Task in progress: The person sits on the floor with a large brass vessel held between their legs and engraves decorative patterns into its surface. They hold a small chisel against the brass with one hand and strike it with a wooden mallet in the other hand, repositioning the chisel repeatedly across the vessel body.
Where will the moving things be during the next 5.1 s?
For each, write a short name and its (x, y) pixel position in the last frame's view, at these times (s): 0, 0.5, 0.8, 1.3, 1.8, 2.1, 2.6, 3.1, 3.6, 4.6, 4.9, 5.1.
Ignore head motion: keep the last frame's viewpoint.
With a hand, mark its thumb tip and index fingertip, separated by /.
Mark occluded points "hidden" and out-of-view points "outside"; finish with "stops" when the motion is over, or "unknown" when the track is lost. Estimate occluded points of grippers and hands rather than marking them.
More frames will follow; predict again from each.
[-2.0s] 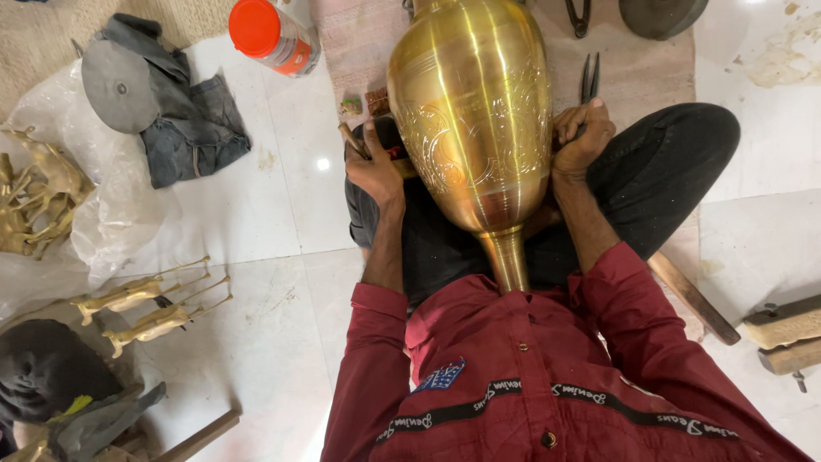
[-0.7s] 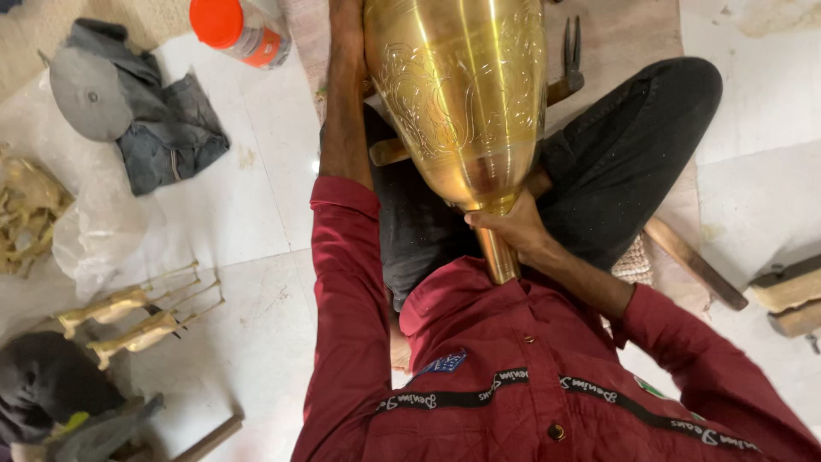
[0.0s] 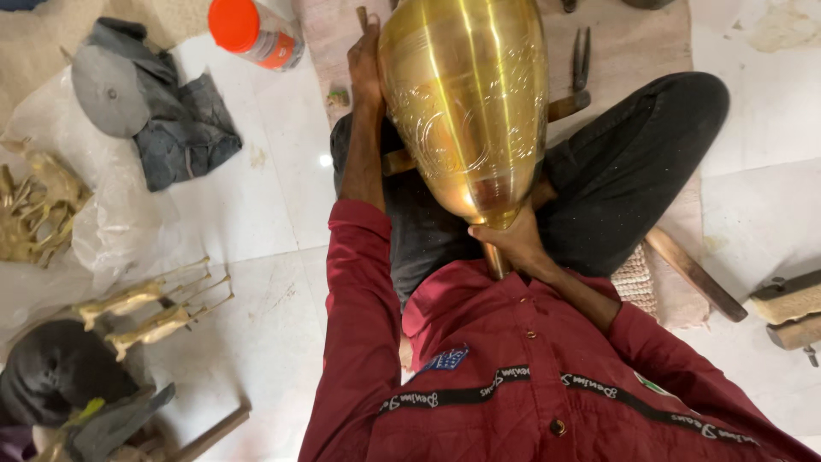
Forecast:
small engraving chisel: (364, 26) (356, 22) (330, 73) (373, 84) (370, 103) (391, 99) (449, 73) (459, 59) (497, 67) (487, 69) (492, 70) (497, 70)
flat wooden mallet stick: (695, 275) (695, 275) (696, 272) (729, 239) (608, 112) (571, 131) (581, 124) (564, 126) (580, 127) outside (588, 6) (626, 5)
left hand: outside/(392, 35) outside/(378, 26) (336, 83)/(329, 57) (385, 92)/(385, 78) (383, 110)/(380, 97) (397, 104)/(399, 86) (462, 96)/(456, 63) (465, 76)/(467, 48) (493, 92)/(503, 43) (485, 94)/(491, 43) (489, 90)/(498, 41) (490, 90)/(504, 43)
right hand: (472, 230)/(498, 185) (501, 232)/(510, 202) (672, 243)/(704, 231) (785, 221)/(738, 212) (591, 171)/(615, 123) (568, 181)/(595, 129) (577, 175)/(603, 122) (572, 173)/(591, 126) (588, 185)/(605, 130) (644, 80)/(651, 6) (630, 69)/(626, 2) (644, 78)/outside

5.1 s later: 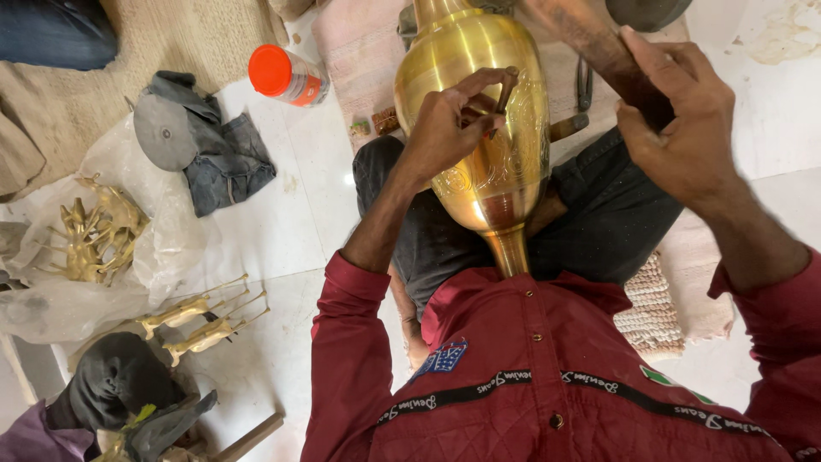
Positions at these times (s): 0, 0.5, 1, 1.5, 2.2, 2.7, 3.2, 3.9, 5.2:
small engraving chisel: (503, 99) (516, 102) (518, 103) (517, 108) (512, 115) (511, 119) (509, 122) (505, 128) (492, 147)
flat wooden mallet stick: (600, 51) (581, 84) (594, 86) (624, 80) (624, 77) (562, 97) (574, 89) (584, 81) (523, 115)
left hand: (498, 117)/(508, 75) (504, 116)/(522, 79) (508, 121)/(524, 82) (498, 126)/(522, 87) (500, 133)/(517, 91) (499, 139)/(515, 101) (500, 140)/(514, 105) (495, 150)/(507, 108) (487, 163)/(488, 129)
right hand: (634, 104)/(636, 31) (627, 130)/(619, 81) (639, 140)/(633, 87) (633, 137)/(654, 80) (631, 142)/(647, 79) (619, 142)/(602, 100) (623, 130)/(615, 87) (627, 141)/(631, 90) (598, 131)/(565, 109)

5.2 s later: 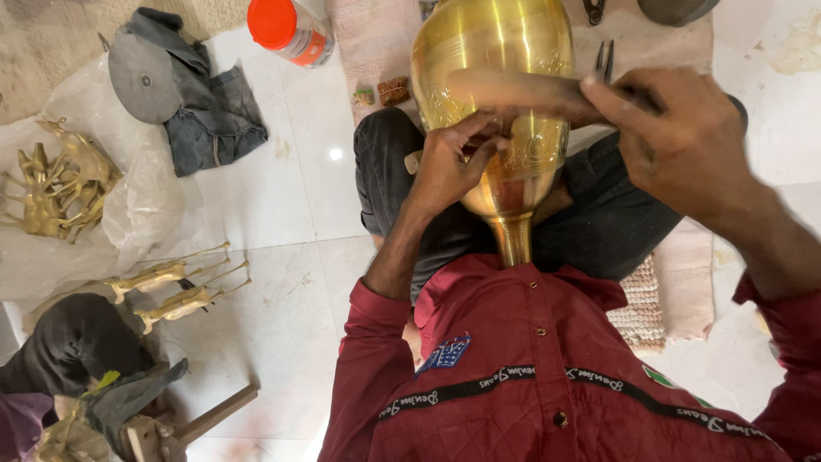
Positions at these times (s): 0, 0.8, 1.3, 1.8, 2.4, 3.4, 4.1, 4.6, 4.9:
small engraving chisel: (503, 130) (485, 140) (530, 77) (536, 76) (552, 83) (559, 126) (557, 115) (538, 73) (510, 78)
flat wooden mallet stick: (545, 98) (546, 107) (597, 113) (607, 105) (639, 84) (596, 157) (618, 130) (631, 40) (573, 36)
left hand: (496, 146)/(501, 110) (486, 151)/(482, 115) (523, 96)/(543, 50) (524, 96)/(548, 46) (524, 96)/(565, 65) (532, 128)/(574, 116) (538, 108)/(574, 102) (517, 96)/(540, 64) (505, 98)/(509, 56)
right hand: (619, 123)/(592, 94) (631, 142)/(593, 107) (624, 168)/(635, 124) (642, 151)/(635, 104) (649, 146)/(676, 92) (591, 210)/(618, 159) (622, 183)/(653, 138) (677, 100)/(680, 33) (668, 79)/(623, 29)

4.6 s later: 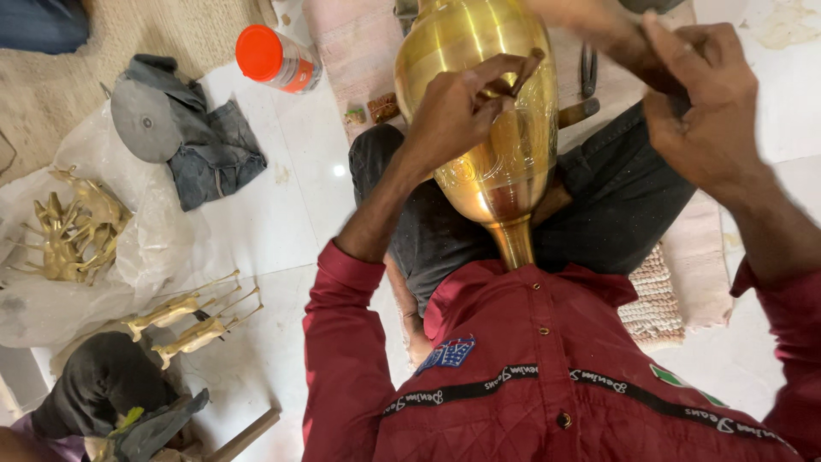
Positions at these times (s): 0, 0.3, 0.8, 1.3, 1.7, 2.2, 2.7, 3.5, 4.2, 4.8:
small engraving chisel: (522, 77) (495, 85) (464, 95) (481, 85) (501, 73) (512, 70) (530, 75) (531, 96) (558, 117) (546, 151)
flat wooden mallet stick: (609, 36) (550, 39) (557, 39) (539, 15) (593, 56) (655, 36) (596, 55) (596, 119) (623, 135) (599, 174)
left hand: (504, 101)/(523, 67) (492, 104)/(492, 64) (478, 107)/(455, 84) (484, 106)/(474, 75) (499, 94)/(499, 42) (502, 88)/(513, 42) (514, 89)/(542, 50) (517, 108)/(549, 70) (525, 127)/(563, 109) (522, 148)/(553, 154)
right hand: (663, 90)/(657, 24) (650, 71)/(598, 28) (637, 56)/(588, 26) (645, 52)/(590, 10) (631, 113)/(631, 55) (641, 75)/outside (642, 110)/(635, 57) (606, 171)/(622, 117) (613, 186)/(646, 138) (590, 204)/(615, 180)

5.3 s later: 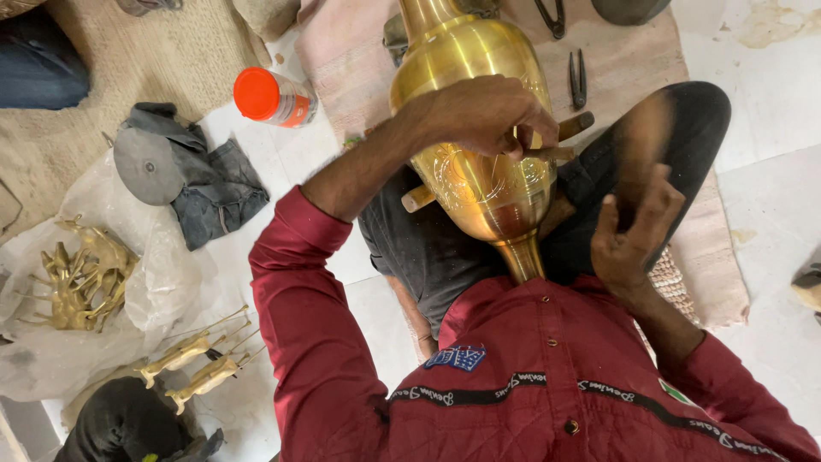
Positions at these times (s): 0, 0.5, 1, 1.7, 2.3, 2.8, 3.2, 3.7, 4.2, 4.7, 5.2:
small engraving chisel: (541, 154) (525, 118) (515, 111) (494, 113) (481, 117) (461, 135) (497, 115) (511, 105) (527, 110) (539, 130) (545, 151)
flat wooden mallet stick: (639, 160) (667, 70) (593, 75) (567, 59) (516, 66) (523, 84) (567, 105) (585, 83) (600, 73) (659, 115) (649, 161)
left hand: (524, 152)/(549, 152) (504, 131)/(531, 96) (490, 130)/(519, 95) (491, 136)/(491, 95) (483, 143)/(471, 103) (476, 150)/(446, 127) (498, 131)/(499, 94) (503, 127)/(510, 81) (496, 126)/(532, 92) (510, 135)/(551, 110) (520, 152)/(555, 141)
right hand: (613, 199)/(657, 172) (645, 137)/(694, 70) (638, 133)/(628, 91) (649, 73)/(607, 45) (610, 77)/(538, 42) (611, 91)/(539, 69) (615, 140)/(600, 95) (639, 125)/(626, 77) (633, 129)/(640, 76) (627, 174)/(677, 123) (616, 196)/(656, 165)

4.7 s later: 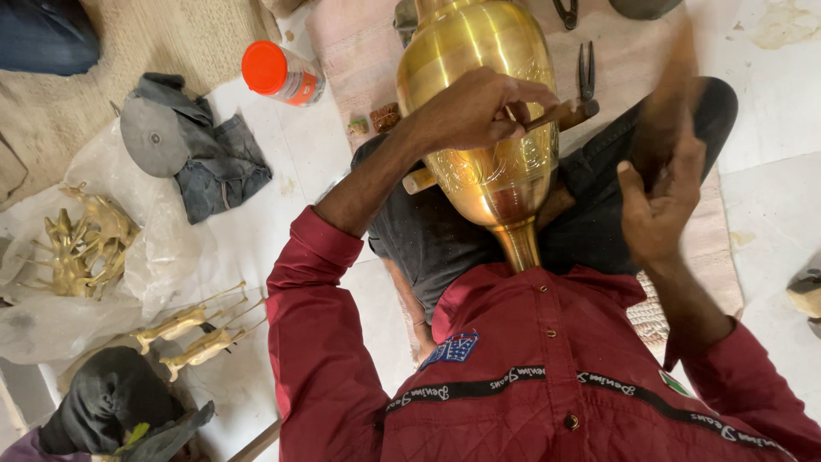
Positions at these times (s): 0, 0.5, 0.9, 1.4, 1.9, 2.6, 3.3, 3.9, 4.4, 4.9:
small engraving chisel: (544, 119) (548, 141) (545, 152) (515, 109) (512, 104) (532, 111) (541, 124) (544, 146) (539, 159) (542, 156)
flat wooden mallet stick: (665, 109) (651, 156) (670, 174) (589, 128) (584, 101) (660, 74) (688, 120) (612, 155) (601, 169) (587, 160)
left hand: (514, 123)/(557, 99) (523, 142)/(560, 132) (523, 151)/(551, 148) (505, 129)/(524, 86) (504, 125)/(515, 82) (508, 130)/(541, 96) (507, 129)/(550, 106) (517, 139)/(553, 137) (518, 155)/(548, 154) (520, 153)/(553, 148)
right hand: (629, 168)/(682, 118) (617, 190)/(658, 159) (626, 200)/(694, 182) (606, 179)/(617, 129) (637, 138)/(615, 88) (630, 145)/(675, 86) (627, 180)/(672, 135) (615, 204)/(639, 157) (601, 208)/(628, 171) (601, 214)/(615, 165)

